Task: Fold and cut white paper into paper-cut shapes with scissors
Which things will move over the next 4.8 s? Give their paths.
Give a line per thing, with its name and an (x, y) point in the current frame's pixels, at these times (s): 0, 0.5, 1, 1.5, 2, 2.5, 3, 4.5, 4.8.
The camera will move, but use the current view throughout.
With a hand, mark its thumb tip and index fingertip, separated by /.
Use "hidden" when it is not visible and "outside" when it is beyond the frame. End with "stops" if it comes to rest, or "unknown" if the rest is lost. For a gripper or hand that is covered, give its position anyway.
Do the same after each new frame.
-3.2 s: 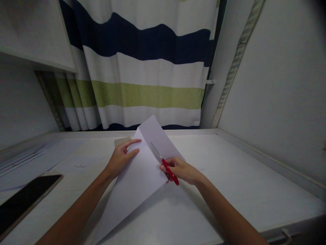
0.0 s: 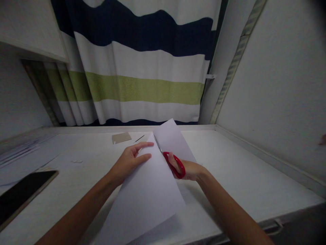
red-handled scissors: (170, 161) (169, 159) (170, 161) (171, 162) (168, 160) (165, 158) (166, 158) (165, 155) (165, 158)
white paper sheet folded into a triangle: (146, 192) (146, 192) (146, 192) (146, 192) (145, 191) (141, 188) (135, 186) (129, 187) (129, 187)
left hand: (153, 154)/(155, 145) (154, 154)/(155, 144) (153, 154)/(155, 144) (153, 154)/(155, 144) (152, 158)/(154, 142) (149, 153)/(150, 138) (145, 152)/(147, 137) (143, 154)/(147, 139) (142, 154)/(147, 139)
right hand: (165, 151)/(153, 169) (165, 150)/(151, 162) (164, 151)/(151, 159) (163, 153)/(151, 160) (161, 154)/(164, 173) (162, 155)/(161, 172) (161, 169)/(167, 173) (157, 164)/(162, 158) (158, 172)/(162, 161)

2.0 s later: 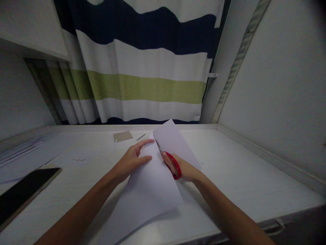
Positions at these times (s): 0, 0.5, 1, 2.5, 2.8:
white paper sheet folded into a triangle: (146, 189) (142, 187) (136, 184) (130, 185) (130, 185)
left hand: (153, 157)/(155, 141) (150, 152)/(150, 137) (146, 151)/(148, 136) (144, 152)/(148, 138) (143, 153)/(148, 138)
right hand: (162, 153)/(165, 172) (163, 154)/(162, 170) (161, 168)/(167, 172) (158, 163)/(163, 157) (158, 171)/(162, 160)

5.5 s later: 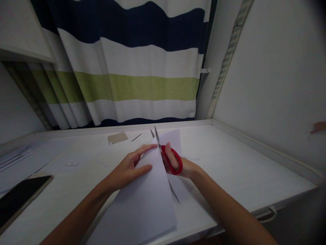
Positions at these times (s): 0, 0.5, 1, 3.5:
red-handled scissors: hidden (165, 153) (165, 149) (189, 153)
rectangular white paper strip: (175, 142) (175, 141) (184, 196) (179, 184)

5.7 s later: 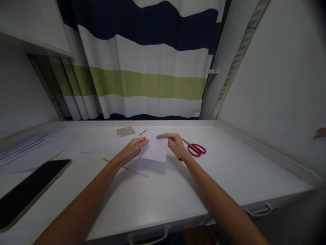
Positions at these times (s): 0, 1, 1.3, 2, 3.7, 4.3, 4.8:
rectangular white paper strip: (155, 148) (156, 153) (156, 151) (156, 149) (155, 150) (159, 196) (159, 196)
right hand: (168, 141)/(157, 138) (162, 141)/(157, 139) (162, 139)/(162, 137) (162, 136)/(164, 137) (173, 130)/(161, 140) (161, 154)/(159, 142) (162, 150)/(160, 139)

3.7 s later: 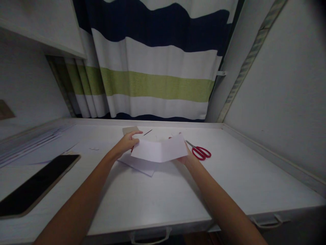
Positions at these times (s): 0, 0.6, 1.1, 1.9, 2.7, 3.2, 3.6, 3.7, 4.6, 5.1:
rectangular white paper strip: (160, 150) (163, 190) stops
small brown cardboard piece: (130, 130) (134, 130) (135, 127) (169, 185) (177, 198) (179, 192) (181, 188) stops
left hand: (140, 143)/(144, 134) (136, 135)/(133, 128) (135, 130)/(133, 133) (171, 206)/(174, 195) (175, 223)/(176, 189) unknown
right hand: (178, 132)/(166, 141) (166, 155)/(163, 142) (166, 151)/(165, 140) (179, 176)/(176, 173) (190, 182)/(185, 172) (189, 181)/(185, 171) (191, 181)/(184, 172) (191, 181)/(185, 172) (192, 205)/(184, 177) (194, 204)/(186, 177)

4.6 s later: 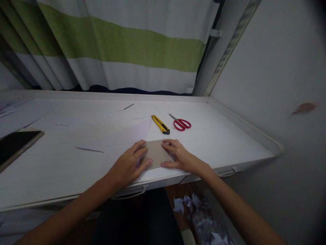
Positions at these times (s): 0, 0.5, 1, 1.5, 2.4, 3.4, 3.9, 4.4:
rectangular white paper strip: (139, 159) (139, 159) (139, 159) (139, 159) (139, 159) (127, 150) (147, 148) (150, 145)
left hand: (151, 161)/(149, 151) (150, 172)/(149, 153) (150, 169)/(149, 152) (149, 169)/(149, 152) (107, 157)/(106, 144) (117, 135)/(119, 143) (136, 150)/(139, 151) (141, 154)/(144, 154)
right hand: (163, 167)/(159, 146) (165, 167)/(161, 146) (165, 166)/(162, 145) (157, 168)/(151, 149) (155, 169)/(152, 149) (156, 169)/(152, 150) stops

